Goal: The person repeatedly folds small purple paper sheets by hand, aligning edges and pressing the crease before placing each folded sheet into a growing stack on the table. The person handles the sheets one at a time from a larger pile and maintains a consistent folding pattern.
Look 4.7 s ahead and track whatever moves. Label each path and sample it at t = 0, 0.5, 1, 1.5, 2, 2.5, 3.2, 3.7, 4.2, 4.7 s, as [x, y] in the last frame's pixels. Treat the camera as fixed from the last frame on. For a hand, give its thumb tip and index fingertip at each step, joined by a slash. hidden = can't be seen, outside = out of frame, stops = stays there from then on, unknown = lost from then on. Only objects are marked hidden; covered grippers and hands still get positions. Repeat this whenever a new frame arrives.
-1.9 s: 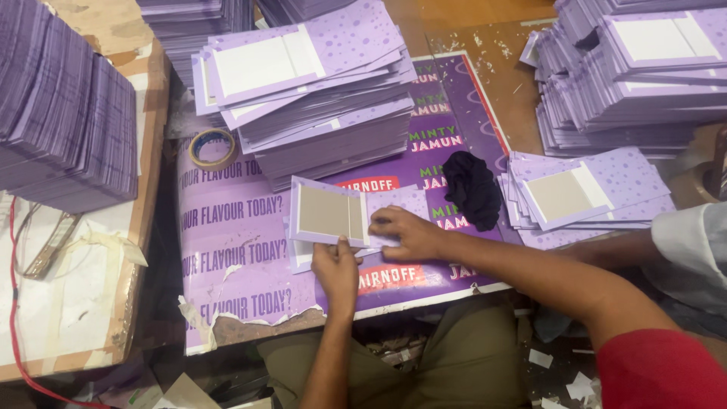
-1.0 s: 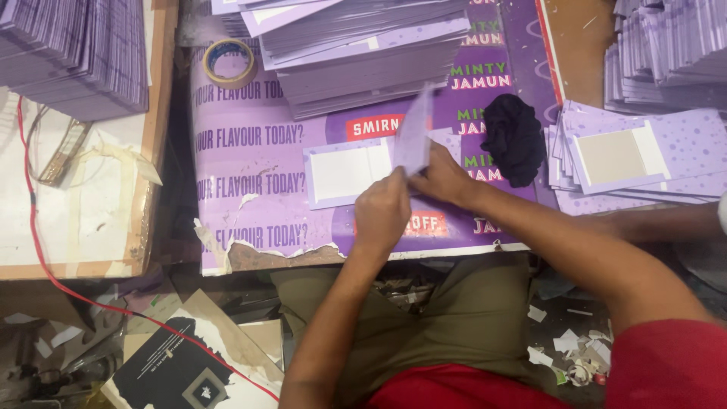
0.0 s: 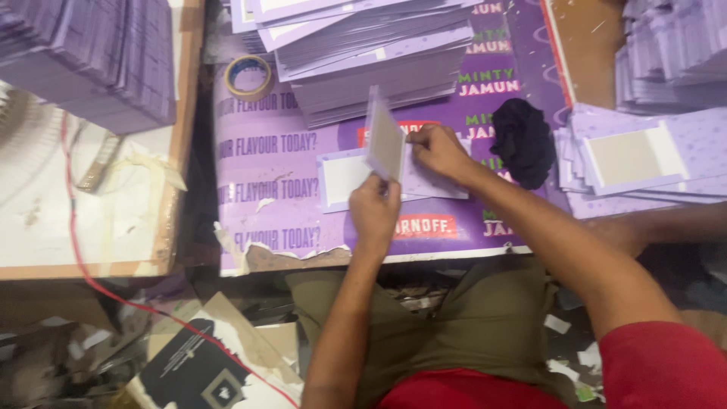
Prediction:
purple dotted paper sheet: [398, 153] [393, 157] [392, 166] [381, 178] [371, 22] hidden hidden hidden hidden hidden
left hand: [401, 176]/[399, 177] [373, 179]/[375, 180] [355, 198]/[358, 192] [349, 209]/[355, 201] [330, 72]/[331, 62] [389, 130]/[375, 109] [401, 213]/[392, 147] [401, 214]/[399, 156] stops
right hand: [416, 148]/[410, 140] [435, 146]/[437, 125] [457, 184]/[449, 173] [435, 192]/[433, 183] [450, 183]/[444, 178] [441, 184]/[441, 177] [430, 174]/[453, 152] [419, 155]/[438, 134] [429, 201]/[452, 166] [415, 154]/[431, 136]

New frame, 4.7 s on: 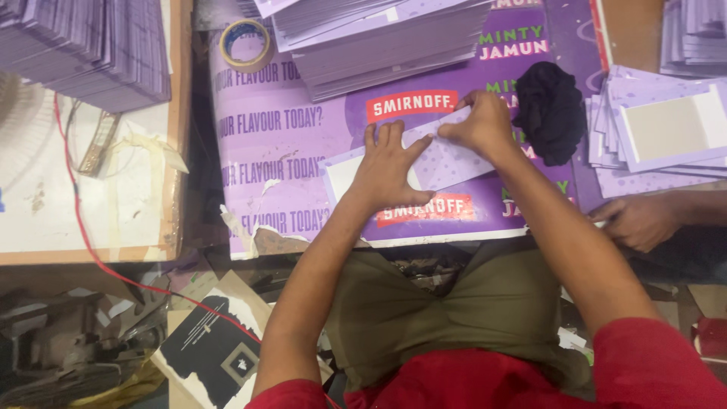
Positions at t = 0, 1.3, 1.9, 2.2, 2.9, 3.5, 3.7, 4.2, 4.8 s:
left hand: [430, 197]/[427, 135] [434, 197]/[430, 137] [433, 196]/[429, 137] [432, 196]/[427, 137] [430, 199]/[426, 140] [436, 193]/[410, 151] [432, 196]/[409, 157] [417, 188]/[391, 147] [345, 154]/[356, 124]
right hand: [444, 132]/[462, 111] [441, 112]/[462, 106] [440, 118]/[459, 106] [449, 145]/[480, 108] [455, 177]/[455, 150] [476, 150]/[468, 144] [464, 149]/[462, 136] [460, 153]/[450, 140] [424, 196]/[426, 170]

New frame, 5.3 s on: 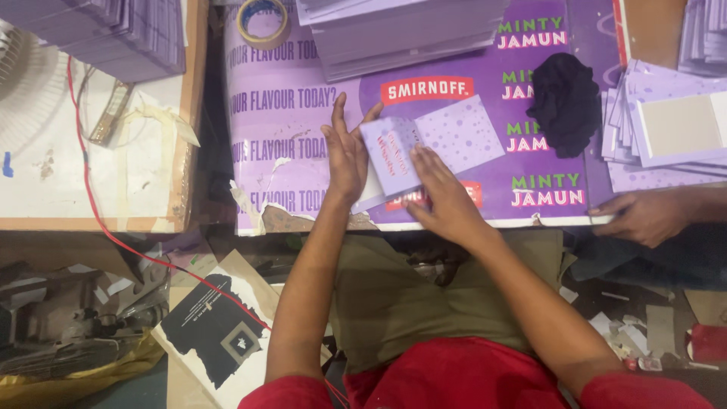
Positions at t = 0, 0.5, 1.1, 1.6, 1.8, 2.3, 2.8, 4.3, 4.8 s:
purple dotted paper sheet: [392, 157] [417, 146] [428, 142] [362, 134] [350, 169] [396, 142] [380, 159] outside hidden
purple dotted paper sheet: [437, 143] [437, 143] [437, 143] [437, 143] [437, 143] [437, 143] [437, 143] [437, 143] [458, 137]
black cloth: [565, 103] [565, 103] [565, 103] [565, 103] [560, 88] [408, 169] [460, 121] [492, 109] [550, 109]
left hand: [323, 128]/[344, 94] [351, 127]/[363, 92] [418, 175]/[403, 114] [342, 157]/[357, 131] [347, 156]/[345, 119] [337, 185]/[313, 151] [327, 190]/[306, 157] outside [445, 188]/[392, 134]
right hand: [409, 197]/[420, 151] [449, 154]/[442, 149] [488, 151]/[451, 125] [466, 136]/[415, 137] [509, 131]/[541, 102] [395, 183]/[399, 151] [425, 124]/[438, 106] [469, 118]/[485, 94] [542, 118]/[541, 104]

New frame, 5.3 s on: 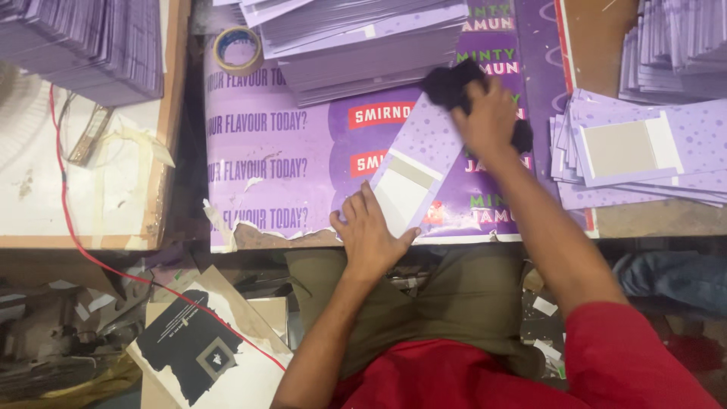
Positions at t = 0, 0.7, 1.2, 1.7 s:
purple dotted paper sheet: [418, 162] [412, 184] [410, 177] [388, 182]
black cloth: [475, 100] [424, 203] [412, 194] [513, 131]
left hand: [417, 232]/[362, 183] [380, 234]/[378, 217] [372, 230]/[374, 243] [354, 237]/[361, 213]
right hand: [451, 121]/[463, 97] [409, 193]/[409, 170] [362, 195]/[366, 175] [494, 114]/[523, 82]

